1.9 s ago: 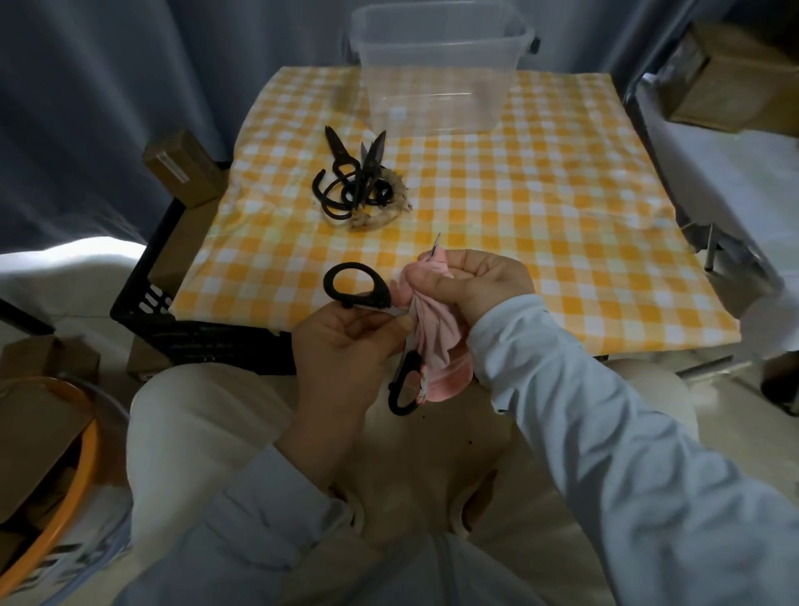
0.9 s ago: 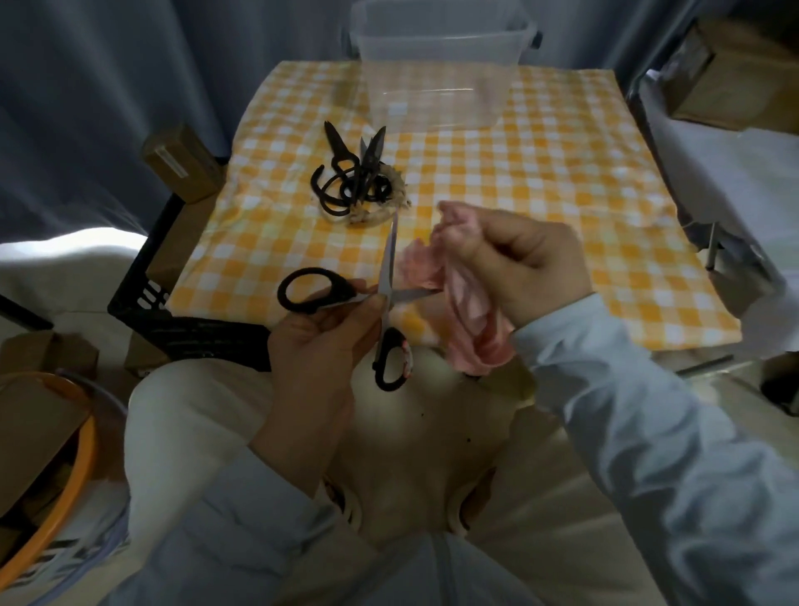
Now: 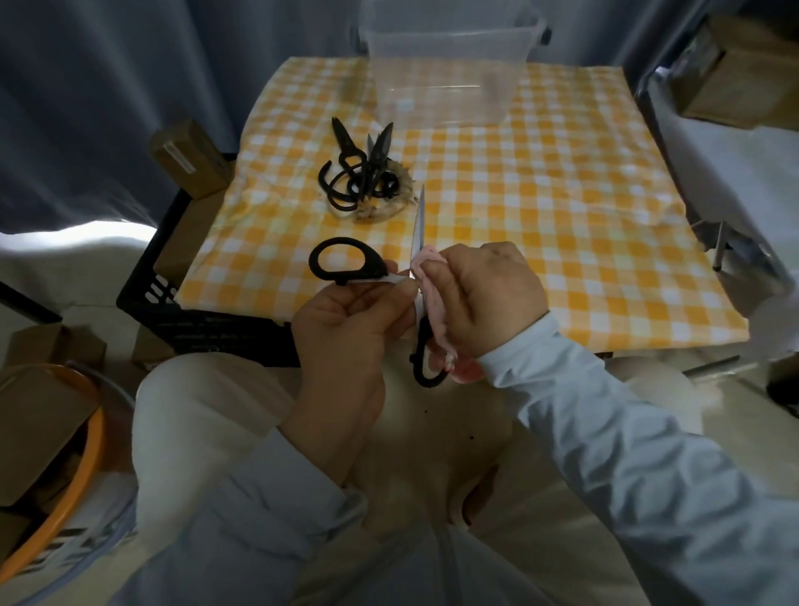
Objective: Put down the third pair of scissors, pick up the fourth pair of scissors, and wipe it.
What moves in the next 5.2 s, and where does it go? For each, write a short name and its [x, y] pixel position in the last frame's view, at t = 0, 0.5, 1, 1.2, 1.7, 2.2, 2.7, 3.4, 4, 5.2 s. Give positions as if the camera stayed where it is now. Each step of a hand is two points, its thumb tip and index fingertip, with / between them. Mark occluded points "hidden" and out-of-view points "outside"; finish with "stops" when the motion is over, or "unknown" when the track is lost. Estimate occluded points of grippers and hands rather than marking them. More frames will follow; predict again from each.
black-handled scissors with silver blades: [416, 282] [417, 284] [415, 289] [414, 286] [410, 282] [411, 281] [419, 281] [413, 284] [418, 279] [378, 255]
pink cloth: [436, 312] [438, 312] [447, 314] [457, 327] [450, 343] [467, 334] [473, 336] [466, 354] [464, 338] [531, 331]
left hand: [407, 285]/[405, 268] [408, 285]/[406, 270] [401, 277]/[410, 278] [396, 276]/[404, 275] [395, 271]/[401, 274] [393, 264]/[400, 267] [409, 263]/[414, 264] [411, 281]/[410, 278] [412, 271]/[407, 267] [369, 248]/[366, 235]
right hand: [433, 252]/[446, 284] [430, 262]/[435, 283] [403, 295]/[415, 301] [418, 284]/[416, 287] [425, 299]/[408, 288] [437, 296]/[437, 289] [430, 291]/[424, 279] [419, 274]/[428, 302] [425, 273]/[429, 296] [516, 253]/[510, 274]

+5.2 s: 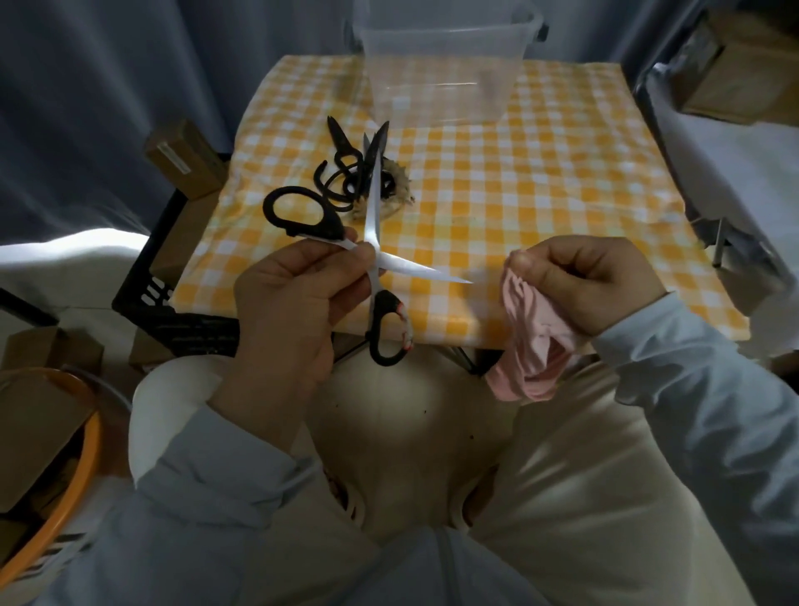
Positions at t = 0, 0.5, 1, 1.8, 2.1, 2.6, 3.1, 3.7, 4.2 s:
black-handled scissors with silver blades: [373, 257] [400, 251] [397, 251] [397, 244] [395, 241] [387, 250] [378, 252] [391, 248] [399, 253]
pink cloth: [529, 334] [516, 325] [512, 330] [482, 324] [480, 321] [488, 322] [538, 297] [474, 321] [469, 324]
left hand: [364, 250]/[360, 237] [394, 242]/[388, 230] [391, 240]/[385, 231] [389, 237]/[382, 229] [386, 234]/[380, 223] [377, 243]/[370, 232] [367, 243]/[360, 229] [385, 239]/[378, 225] [391, 243]/[385, 230]
right hand: [513, 255]/[507, 275] [462, 271]/[460, 256] [465, 263]/[462, 254] [440, 254]/[437, 246] [438, 249]/[435, 240] [451, 246]/[451, 240] [505, 214]/[498, 211] [458, 269]/[451, 260] [450, 257]/[437, 249]

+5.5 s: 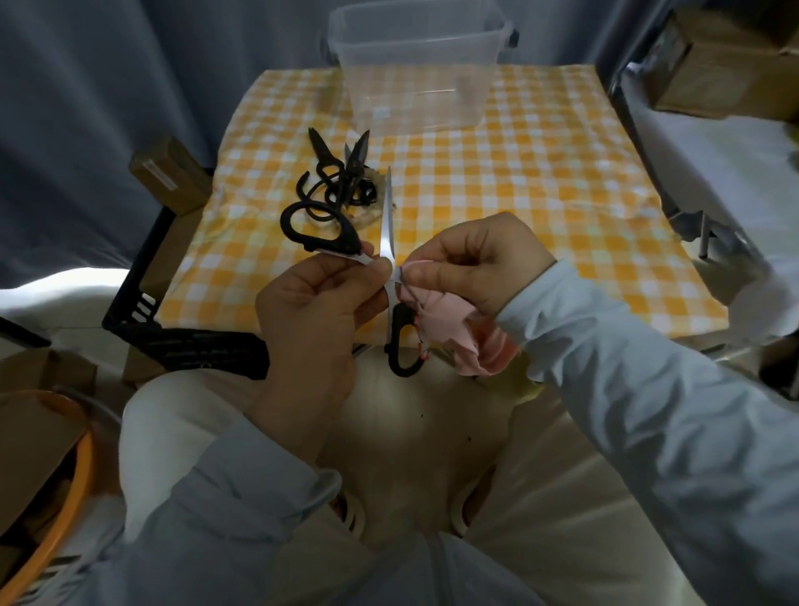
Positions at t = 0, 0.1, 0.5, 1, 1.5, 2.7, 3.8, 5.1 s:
black-handled scissors with silver blades: [388, 270] [384, 270] [379, 270] [377, 270] [380, 277] [402, 293] [393, 284] [381, 269]
pink cloth: [454, 322] [460, 326] [456, 327] [477, 342] [490, 347] [462, 292] [425, 314] [463, 329]
left hand: [382, 264]/[377, 251] [376, 260]/[369, 250] [372, 260]/[366, 250] [369, 259]/[361, 245] [370, 268]/[367, 259] [398, 288]/[399, 280] [388, 277]/[391, 273] [374, 261]/[372, 248]
right hand: [407, 272]/[402, 268] [414, 275]/[413, 273] [411, 279]/[412, 273] [435, 288]/[437, 288] [453, 293]/[459, 297] [456, 232]/[449, 226] [402, 277]/[403, 277] [415, 275]/[422, 286]

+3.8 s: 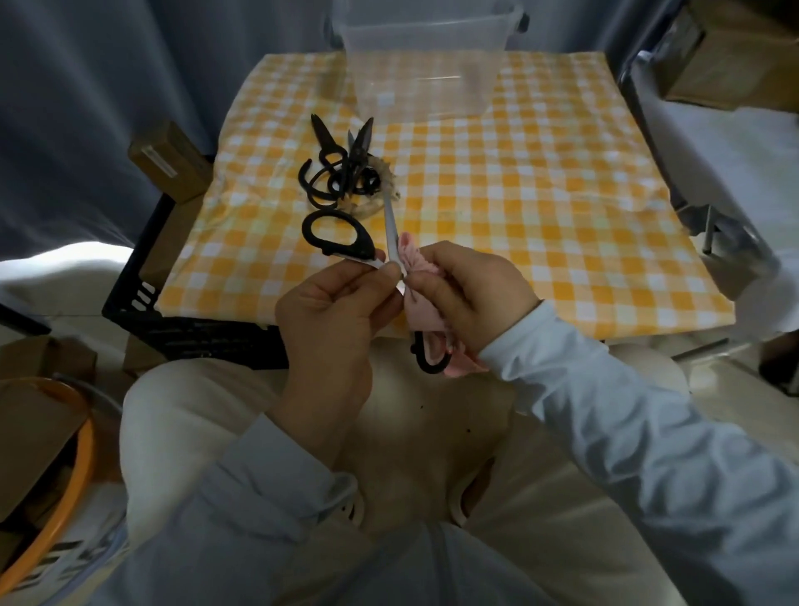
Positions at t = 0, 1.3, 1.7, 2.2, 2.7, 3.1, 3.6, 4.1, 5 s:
black-handled scissors with silver blades: [398, 275] [386, 259] [400, 277] [418, 286] [416, 285] [426, 300] [424, 298] [438, 317] [404, 277]
pink cloth: [429, 306] [468, 322] [501, 338] [497, 269] [458, 306] [462, 310] [450, 298] [457, 267] [430, 287]
left hand: [393, 268]/[396, 264] [379, 251]/[378, 238] [390, 267]/[390, 253] [410, 278]/[409, 262] [412, 278]/[416, 257] [418, 286]/[424, 268] [416, 283]/[422, 280] [433, 310]/[437, 304] [390, 262]/[410, 265]
right hand: [407, 268]/[408, 268] [421, 266]/[427, 277] [458, 295]/[457, 296] [468, 199]/[461, 170] [430, 258]/[429, 238] [421, 280]/[424, 263] [409, 255]/[416, 263] [437, 228]/[446, 243] [406, 261]/[423, 273]

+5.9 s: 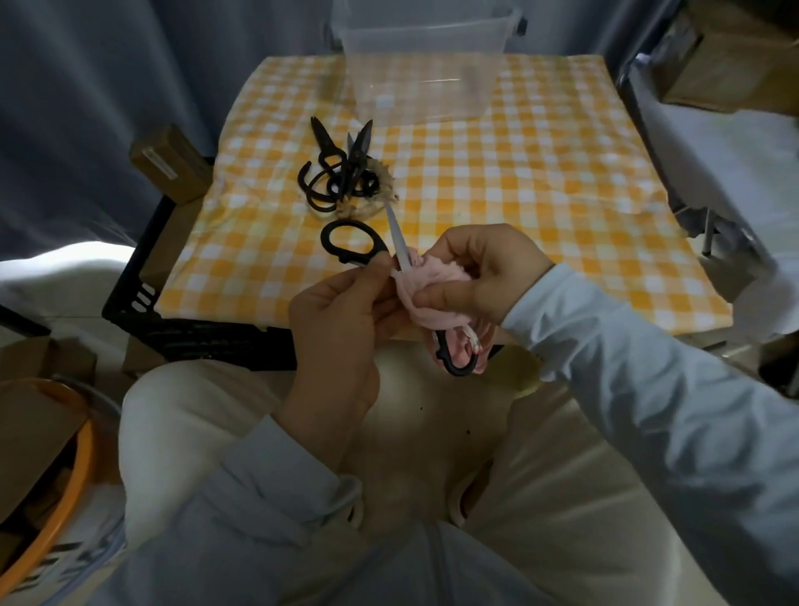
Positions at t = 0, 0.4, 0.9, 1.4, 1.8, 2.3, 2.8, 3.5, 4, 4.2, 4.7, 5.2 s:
black-handled scissors with silver blades: [409, 279] [406, 274] [402, 277] [407, 279] [403, 275] [363, 207] [408, 238] [397, 229] [425, 242] [424, 241] [426, 231] [417, 235]
pink cloth: [439, 304] [438, 296] [438, 311] [441, 301] [438, 297] [481, 294] [487, 327] [491, 289] [448, 289] [452, 305] [445, 283] [450, 294]
left hand: [387, 259]/[404, 267] [385, 257]/[404, 262] [381, 261]/[401, 271] [384, 264]/[404, 270] [383, 264]/[403, 269] [362, 227]/[369, 209] [353, 240]/[352, 196] [385, 249]/[395, 236] [418, 257]/[432, 250] [415, 259]/[430, 247] [428, 260]/[442, 244] [419, 260]/[432, 250]
right hand: [410, 298]/[422, 279] [402, 278]/[423, 276] [409, 302]/[416, 285] [400, 285]/[419, 280] [399, 266]/[426, 284] [452, 224]/[458, 249] [437, 289]/[450, 293] [467, 224]/[470, 254] [413, 226]/[419, 264] [419, 242]/[417, 269] [417, 220]/[422, 264] [410, 232]/[416, 259]

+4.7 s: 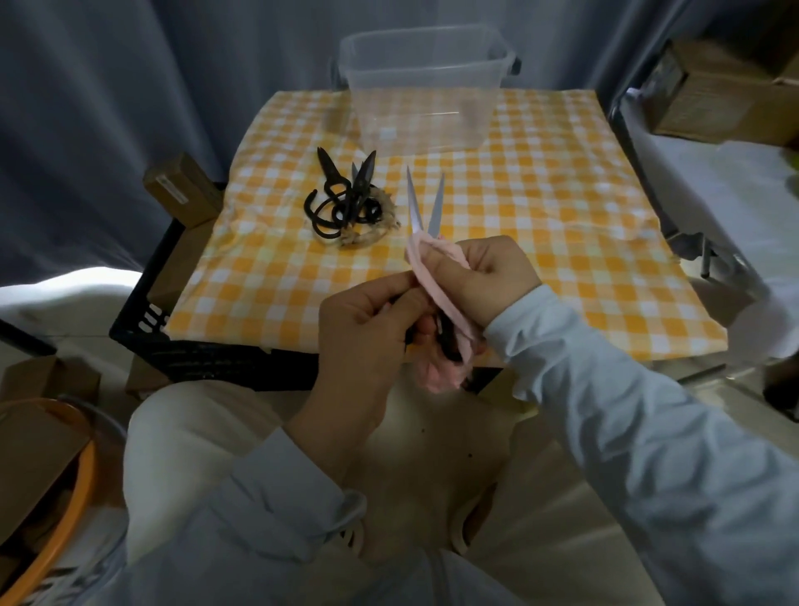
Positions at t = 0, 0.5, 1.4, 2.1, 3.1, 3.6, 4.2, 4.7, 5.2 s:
black-handled scissors with silver blades: [426, 260] [417, 264] [422, 272] [405, 268] [436, 331] [427, 302] [428, 307] [421, 297] [422, 301]
pink cloth: [444, 309] [449, 319] [456, 315] [483, 300] [467, 282] [437, 306] stops
left hand: [428, 287]/[441, 272] [419, 287]/[432, 278] [417, 290]/[431, 281] [398, 289]/[409, 282] [416, 330]/[440, 357] [425, 312]/[436, 326] [420, 314]/[428, 316] [410, 302]/[422, 312] [415, 310]/[424, 312]
right hand: [417, 248]/[422, 290] [411, 260]/[416, 285] [424, 264]/[435, 290] [482, 245]/[486, 185] [481, 226]/[479, 235] [423, 305]/[423, 286] [416, 276]/[415, 285] [412, 308]/[411, 284] [417, 286]/[414, 274]

